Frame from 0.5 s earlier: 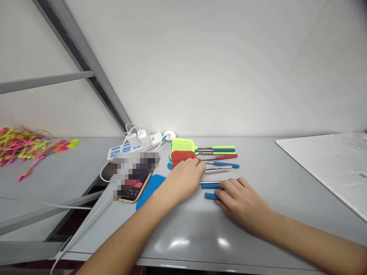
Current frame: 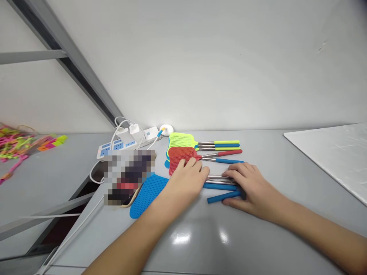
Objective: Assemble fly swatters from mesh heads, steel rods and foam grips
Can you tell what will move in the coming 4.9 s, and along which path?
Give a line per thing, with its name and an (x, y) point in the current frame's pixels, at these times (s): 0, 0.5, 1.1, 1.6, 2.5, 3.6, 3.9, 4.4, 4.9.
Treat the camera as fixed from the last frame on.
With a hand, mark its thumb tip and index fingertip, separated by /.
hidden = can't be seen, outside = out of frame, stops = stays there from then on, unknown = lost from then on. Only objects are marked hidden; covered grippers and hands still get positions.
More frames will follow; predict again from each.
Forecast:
blue foam grip: (224, 197) (224, 190) (223, 190) (219, 194) stops
red mesh swatter head: (181, 157) (181, 157) (181, 157) (181, 157) (181, 157) (181, 157) (185, 155) (225, 175) (194, 159)
steel rod: (209, 156) (209, 156) (209, 156) (209, 156) (209, 156) (206, 150) (204, 148) (255, 168) (282, 145)
red foam grip: (230, 153) (230, 153) (230, 153) (230, 153) (230, 153) hidden hidden (300, 169) (339, 149)
left hand: (203, 176)/(202, 179) (217, 193)/(212, 182) (220, 194)/(216, 179) (221, 197)/(218, 182) (217, 194)/(216, 181) (232, 201)/(217, 188) (226, 189)/(217, 174) (205, 178)/(212, 167) (181, 155)/(192, 157)
right hand: (226, 199)/(223, 180) (223, 195)/(222, 175) (238, 188)/(233, 170) (235, 189)/(232, 171) (241, 175)/(240, 177) (204, 160)/(201, 162) (211, 160)/(208, 163) (256, 172)/(245, 171) (277, 148)/(276, 146)

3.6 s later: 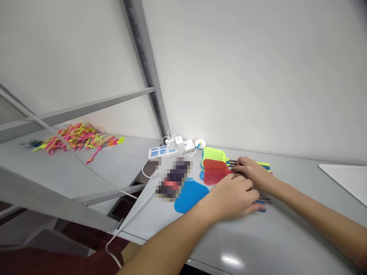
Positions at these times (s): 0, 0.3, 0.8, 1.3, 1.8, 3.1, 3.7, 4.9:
red mesh swatter head: (216, 172) (219, 165) (262, 187) (236, 169) (262, 202) (193, 197) (192, 194) (192, 194)
steel rod: (238, 164) (237, 162) (290, 187) (318, 169) (316, 203) hidden (265, 198) (364, 176)
red foam grip: hidden hidden (341, 197) outside hidden hidden (320, 210) (324, 198)
left hand: (269, 210)/(252, 198) (265, 197)/(253, 185) (248, 184)/(254, 176) (232, 162)/(236, 166) (258, 198)/(266, 195) (169, 218)/(180, 215) (253, 220)/(244, 179) (259, 206)/(258, 194)
right hand: (237, 172)/(233, 174) (244, 173)/(240, 176) (291, 191)/(280, 188) (314, 171)/(313, 169) (291, 195)/(300, 208) (205, 203)/(207, 203) (254, 202)/(254, 192) (346, 166)/(324, 173)

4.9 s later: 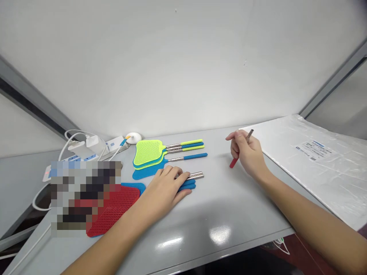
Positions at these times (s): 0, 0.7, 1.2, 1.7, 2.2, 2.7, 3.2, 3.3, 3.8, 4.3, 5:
steel rod: (249, 136) hidden hidden hidden hidden (193, 216) (191, 215) (161, 197) (185, 164) (183, 172) (185, 173)
red foam grip: (235, 161) (221, 186) (208, 210) (194, 249) (202, 250) (192, 232) (206, 223) (237, 168) (177, 207) (180, 200) (183, 193)
left hand: (189, 190)/(190, 178) (202, 190)/(202, 175) (190, 215)/(187, 214) (175, 267)/(165, 271) (187, 268)/outside (178, 246)/(170, 250) outside (123, 245)/outside (167, 172)/(165, 174) (165, 177)/(164, 181) (170, 179)/(170, 181)
right hand: (237, 132)/(228, 141) (203, 182)/(206, 186) (201, 227)/(215, 233) outside (203, 262)/(222, 267) (193, 245)/(212, 252) (220, 218)/(219, 216) (238, 175)/(240, 177) (180, 207)/(184, 207) (180, 202)/(177, 189) (184, 194)/(182, 172)

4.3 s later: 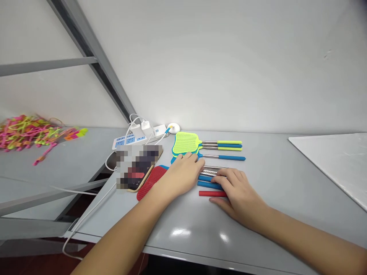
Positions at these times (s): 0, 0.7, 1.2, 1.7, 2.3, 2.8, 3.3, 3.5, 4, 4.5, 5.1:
steel rod: (212, 168) (215, 170) (223, 168) (224, 168) (213, 171) stops
yellow mesh swatter head: (186, 142) (186, 142) (186, 142) (186, 142) (186, 142) (186, 142) (189, 136) (200, 117) (229, 142) (202, 185) (182, 233)
steel rod: (210, 142) (210, 142) (210, 142) (210, 142) (210, 142) hidden hidden hidden hidden hidden (245, 224)
yellow foam grip: (229, 142) (229, 142) (229, 142) (229, 142) (229, 142) (229, 142) hidden hidden hidden hidden outside
left hand: (202, 168)/(199, 171) (207, 172)/(205, 173) (228, 199)/(222, 167) (222, 191)/(223, 169) (224, 194)/(224, 169) (227, 191)/(220, 161) (217, 193)/(216, 173) (180, 216)/(183, 167) (181, 212)/(182, 175) (193, 212)/(194, 173) (155, 226)/(174, 221)
right hand: (214, 196)/(213, 183) (218, 189)/(218, 168) (237, 188)/(235, 168) (228, 201)/(232, 169) (239, 171)/(238, 162) (205, 143)/(203, 141) (206, 138)/(205, 140) (219, 131)/(219, 130) (254, 163)/(254, 157) (239, 198)/(230, 199) (270, 241)/(253, 235)

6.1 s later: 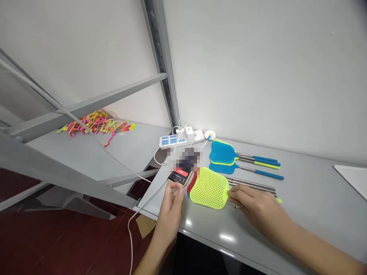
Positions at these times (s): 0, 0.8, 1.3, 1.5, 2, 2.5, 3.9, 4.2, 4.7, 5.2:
yellow mesh swatter head: (210, 188) (203, 184) stops
steel rod: (239, 206) (247, 211) (289, 214) (302, 221) hidden hidden (266, 177) (263, 177) (260, 180) (259, 179)
yellow foam grip: (278, 200) (303, 210) (318, 219) (336, 227) (317, 221) (301, 217) (249, 207) (247, 202) (253, 203) (253, 207)
left hand: (182, 188)/(185, 192) (208, 202)/(206, 209) (274, 212)/(273, 226) (284, 218)/(280, 234) (264, 207)/(260, 206) (287, 215)/(271, 206) (256, 175)/(250, 178) (253, 176)/(248, 178) (249, 177)/(244, 181) (248, 176)/(246, 179)
right hand: (241, 198)/(231, 201) (244, 202)/(247, 207) (315, 224)/(322, 230) (337, 230)/(344, 244) (272, 210)/(271, 226) (310, 219)/(331, 237) (254, 210)/(250, 206) (253, 205)/(250, 201) (259, 210)/(264, 191) (259, 209)/(268, 186)

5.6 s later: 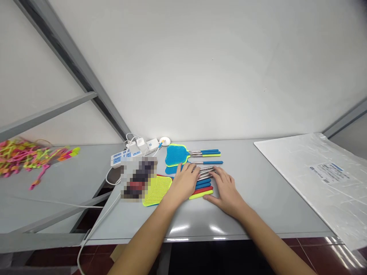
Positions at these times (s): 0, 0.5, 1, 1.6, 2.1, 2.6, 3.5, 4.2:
yellow foam grip: (201, 195) (208, 194) (208, 196) stops
blue fly swatter: (177, 155) (177, 155) (177, 155) (177, 155) (177, 155) (177, 155) (183, 141) (220, 168)
left hand: (199, 174)/(202, 170) (211, 185)/(202, 165) (213, 190)/(206, 172) (209, 186)/(204, 171) (212, 189)/(205, 171) (213, 192)/(206, 171) (216, 199)/(208, 177) (211, 196)/(201, 172)
right hand: (206, 195)/(209, 174) (212, 187)/(216, 167) (216, 179)/(217, 166) (217, 182)/(216, 169) (212, 192)/(218, 169) (203, 156)/(200, 156) (198, 148)/(196, 147) (238, 179)/(235, 180)

